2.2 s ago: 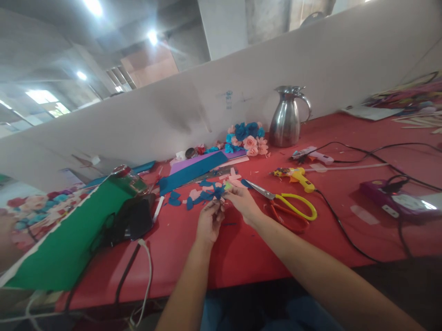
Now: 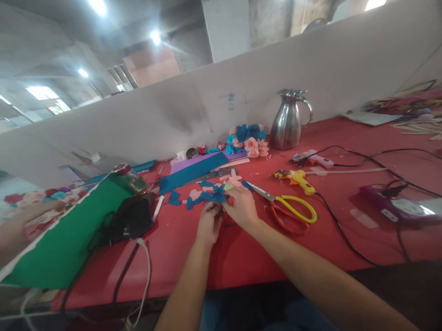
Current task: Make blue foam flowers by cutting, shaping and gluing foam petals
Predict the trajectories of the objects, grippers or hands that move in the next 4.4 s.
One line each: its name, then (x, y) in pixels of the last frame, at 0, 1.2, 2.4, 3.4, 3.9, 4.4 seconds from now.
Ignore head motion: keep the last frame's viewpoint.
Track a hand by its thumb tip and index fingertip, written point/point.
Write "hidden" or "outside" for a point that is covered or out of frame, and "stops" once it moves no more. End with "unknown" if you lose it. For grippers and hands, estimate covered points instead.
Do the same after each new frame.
left hand: (224, 205)/(220, 207) (215, 203)/(216, 203) (222, 205)/(221, 203) stops
right hand: (224, 198)/(222, 200) (224, 199)/(223, 205) (224, 196)/(224, 188) (229, 193)/(228, 188) (230, 192)/(229, 193) (220, 207)/(216, 208)

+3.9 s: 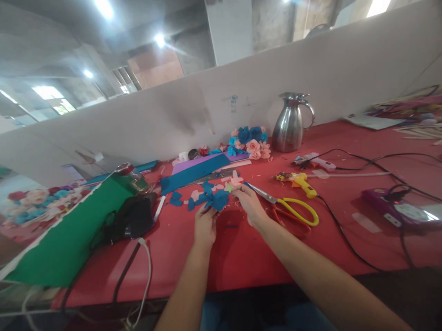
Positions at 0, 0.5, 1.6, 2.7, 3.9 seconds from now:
right hand: (232, 194)/(231, 195) (221, 209)/(218, 210) (218, 209)/(220, 208) (220, 208)/(219, 207) (227, 199)/(226, 202)

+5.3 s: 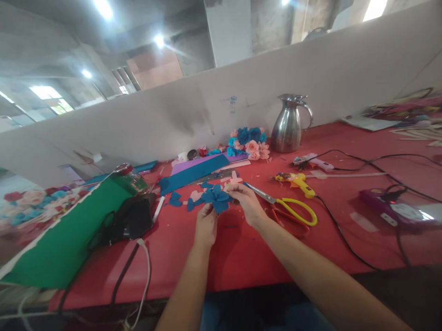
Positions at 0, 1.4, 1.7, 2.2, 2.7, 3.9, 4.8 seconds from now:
blue foam flower: (216, 199) (210, 195) (211, 197) (212, 197) (211, 197) (210, 200) (206, 200)
left hand: (222, 204)/(220, 202) (218, 204)/(217, 199) (219, 205)/(218, 205) (218, 205)/(216, 203) (214, 212)/(213, 203) (216, 205)/(214, 204) (213, 205)/(210, 205)
right hand: (229, 193)/(230, 193) (223, 208)/(213, 199) (222, 205)/(215, 205) (221, 207)/(215, 200) (216, 210)/(211, 211) (223, 198)/(226, 201) (222, 199)/(225, 207)

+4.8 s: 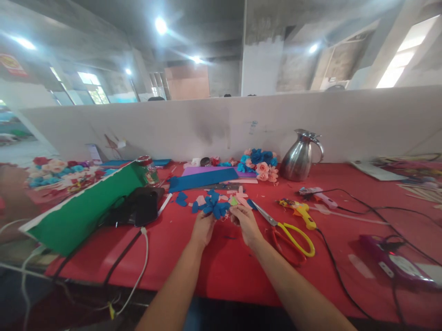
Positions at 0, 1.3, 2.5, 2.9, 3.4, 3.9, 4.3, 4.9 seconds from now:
scissors with yellow and red handles: (278, 226) (278, 226) (276, 226) (275, 230) (251, 237) (246, 241) (247, 241) (257, 235)
right hand: (231, 207)/(232, 216) (230, 208)/(231, 216) (292, 245)/(285, 231) (272, 251)/(275, 226) (256, 239)/(247, 249) (244, 238)/(245, 247) (248, 236)/(244, 245) (254, 233)/(253, 231)

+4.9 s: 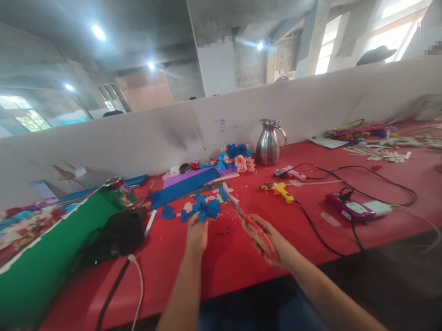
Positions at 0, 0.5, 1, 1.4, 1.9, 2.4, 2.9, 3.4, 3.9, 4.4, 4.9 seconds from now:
blue foam flower: (205, 208) (203, 206) (199, 208) (207, 210) (209, 190) (214, 195) (217, 197) (205, 192) (215, 195) (204, 196) (198, 198)
scissors with yellow and red handles: (248, 223) (271, 213) (274, 212) stops
blue foam petal: hidden (244, 204) (244, 204) (244, 202) (225, 186) (221, 188) (224, 194) (213, 197) (221, 192) (219, 188) (217, 195)
left hand: (209, 212)/(206, 212) (207, 213)/(202, 213) (205, 212)/(201, 211) (213, 214)/(210, 216) (213, 194)/(205, 200) (215, 198)/(212, 198) (220, 200)/(215, 201) (207, 198)/(205, 197) (217, 201)/(217, 200) (217, 198)/(212, 197) (218, 196)/(215, 198)
right hand: (244, 222)/(243, 221) (273, 221)/(270, 212) (276, 216)/(276, 212) (254, 202)/(252, 206) (231, 189)/(231, 191) (223, 194)/(224, 197) (224, 201)/(221, 203) (239, 199)/(234, 205) (224, 201)/(221, 201) (225, 196)/(226, 201) (223, 203)/(221, 208)

